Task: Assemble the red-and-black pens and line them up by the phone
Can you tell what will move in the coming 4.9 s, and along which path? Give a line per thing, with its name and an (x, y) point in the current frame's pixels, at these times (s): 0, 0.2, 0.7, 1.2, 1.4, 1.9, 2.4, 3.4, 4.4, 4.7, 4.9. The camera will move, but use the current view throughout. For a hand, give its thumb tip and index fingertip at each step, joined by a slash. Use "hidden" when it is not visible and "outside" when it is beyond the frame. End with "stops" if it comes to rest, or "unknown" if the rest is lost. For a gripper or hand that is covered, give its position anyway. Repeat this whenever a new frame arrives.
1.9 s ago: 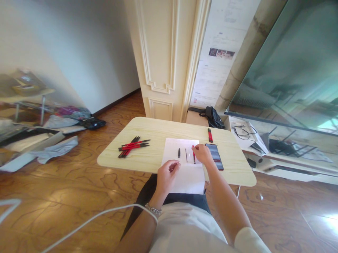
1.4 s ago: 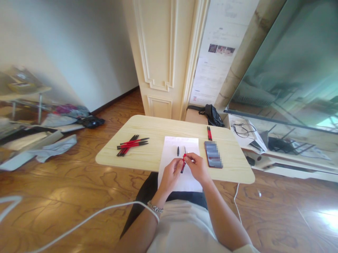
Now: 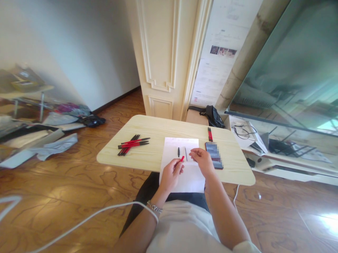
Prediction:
thin ink refill: (186, 154) (186, 154) (186, 154) (186, 154) (186, 154) (186, 148) (191, 150) (182, 156) (178, 154) (182, 152) (184, 152)
right hand: (192, 153)/(191, 151) (192, 155)/(191, 152) (189, 157)/(188, 155) (192, 153)/(189, 153) (188, 152)/(189, 153) (187, 149)/(187, 151) (195, 144)/(194, 143) (187, 152)/(185, 153) (184, 151)/(183, 151) (190, 143)/(188, 142) (192, 141)/(190, 141)

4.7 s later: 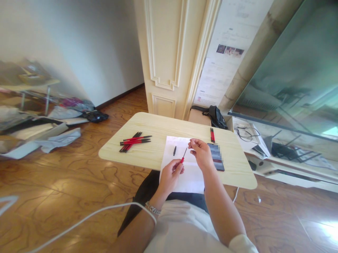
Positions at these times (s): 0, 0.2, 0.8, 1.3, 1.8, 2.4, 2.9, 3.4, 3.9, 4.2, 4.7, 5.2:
red-and-black pen (barrel): (180, 164) (180, 164) (180, 164) (177, 163) (176, 162) (180, 163) (181, 164) (180, 163) (183, 170) (183, 168) stops
black pen grip tip: (175, 150) (175, 150) (175, 150) (175, 150) (182, 144) (190, 142) (192, 142) (189, 148) (187, 156) (188, 156) (188, 154) (187, 159)
left hand: (183, 165)/(184, 162) (184, 165)/(184, 163) (184, 165)/(185, 162) (180, 164)/(181, 161) (180, 164)/(181, 161) (183, 165)/(184, 163) (183, 166)/(184, 164) (184, 166)/(185, 163) (186, 167)/(189, 168) (187, 167)/(187, 168) stops
right hand: (192, 143)/(190, 142) (194, 142)/(192, 141) (189, 146)/(188, 145) (179, 147)/(180, 150) (184, 140)/(184, 143) (194, 137)/(192, 139) (195, 138)/(193, 139) (192, 143)/(189, 144) (191, 152)/(188, 153) (190, 153)/(188, 155) (188, 154)/(188, 157) (189, 152)/(189, 154)

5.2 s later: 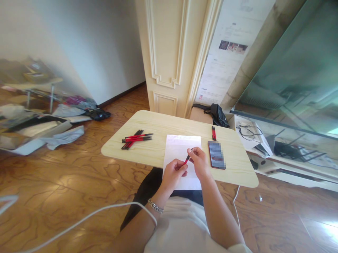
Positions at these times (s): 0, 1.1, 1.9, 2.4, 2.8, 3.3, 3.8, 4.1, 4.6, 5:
red-and-black pen (barrel): (185, 163) (184, 164) (184, 164) (184, 163) (188, 166) (208, 152) (208, 156) (208, 154) (206, 148) (197, 140)
black pen grip tip: (189, 156) (188, 157) (188, 157) (187, 150) (187, 150) (200, 159) (199, 163) (198, 161) (199, 154) (188, 140)
left hand: (188, 165)/(186, 166) (188, 165)/(187, 166) (188, 166)/(186, 167) (188, 161)/(187, 163) (190, 161)/(189, 164) (183, 157)/(182, 157) (178, 156)/(178, 155) (178, 157)/(178, 154) (177, 153)/(178, 151) (180, 153)/(181, 150)
right hand: (191, 150)/(190, 152) (192, 151)/(189, 153) (193, 151)/(188, 152) (194, 154)/(191, 147) (190, 162)/(184, 154) (206, 149)/(203, 147) (220, 147)/(211, 156) (221, 145)/(211, 153) (212, 136)/(206, 141) (203, 133)/(193, 138)

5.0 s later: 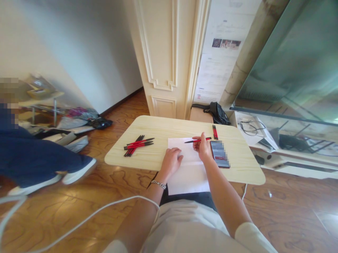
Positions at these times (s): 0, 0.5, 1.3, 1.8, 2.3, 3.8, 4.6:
red-and-black pen (barrel): (199, 141) (195, 140) (194, 141) (202, 140) (207, 146) (188, 155) (224, 134)
black pen grip tip: (189, 142) (187, 143) (187, 144) (194, 146) (198, 153) (180, 145) hidden
left hand: (182, 156)/(183, 152) (182, 156)/(183, 150) (182, 156)/(183, 150) (181, 156)/(182, 150) (182, 156)/(183, 151) (189, 154)/(190, 158) (177, 153)/(176, 150)
right hand: (204, 133)/(195, 139) (188, 142)/(187, 144) (187, 144)/(186, 146) (195, 138)/(194, 140) (217, 137)/(207, 147) (193, 161)/(192, 160) (225, 137)/(225, 137)

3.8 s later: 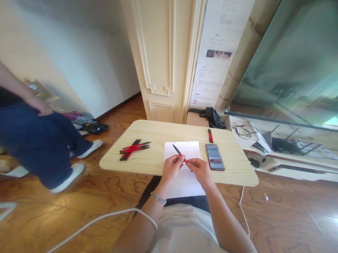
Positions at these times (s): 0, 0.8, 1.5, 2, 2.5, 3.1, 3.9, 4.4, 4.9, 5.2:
red-and-black pen (barrel): (183, 157) (219, 138) (214, 136) stops
red-and-black pen: (135, 149) (135, 149) (135, 149) (135, 149) (135, 149) (135, 149) (134, 148) (174, 157) (182, 163) (182, 163)
left hand: (184, 157)/(185, 161) (172, 156)/(172, 154) (172, 158)/(172, 156) (173, 158)/(173, 156) (173, 158)/(173, 156) (161, 159)/(162, 157) (137, 151)/(137, 152) (176, 157)/(174, 156) (184, 161)/(182, 162) (180, 160)/(178, 163)
right hand: (188, 164)/(187, 162) (220, 140)/(220, 140) (213, 138)/(214, 139) (213, 138)/(214, 139) (214, 136)/(215, 138) (184, 166)/(183, 161) (184, 165)/(184, 160) (187, 161)/(186, 157) (190, 168)/(188, 165) (193, 165)/(190, 162)

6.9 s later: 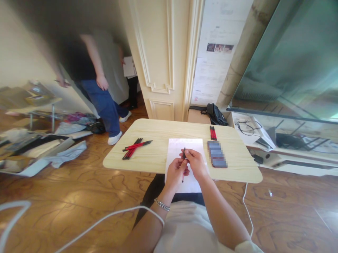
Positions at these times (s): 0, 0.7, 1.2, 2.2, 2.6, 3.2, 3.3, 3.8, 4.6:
red-and-black pen: (184, 165) (185, 167) (185, 168) (185, 169) (185, 169) (184, 169) (184, 169) (184, 170) (181, 173)
right hand: (187, 151)/(182, 152) (189, 150)/(185, 152) (188, 152)/(186, 153) (187, 153)/(186, 154) (187, 152)/(185, 154) (188, 152)/(185, 153) (188, 152)/(185, 154) (187, 153)/(184, 154) (187, 142)/(186, 142)

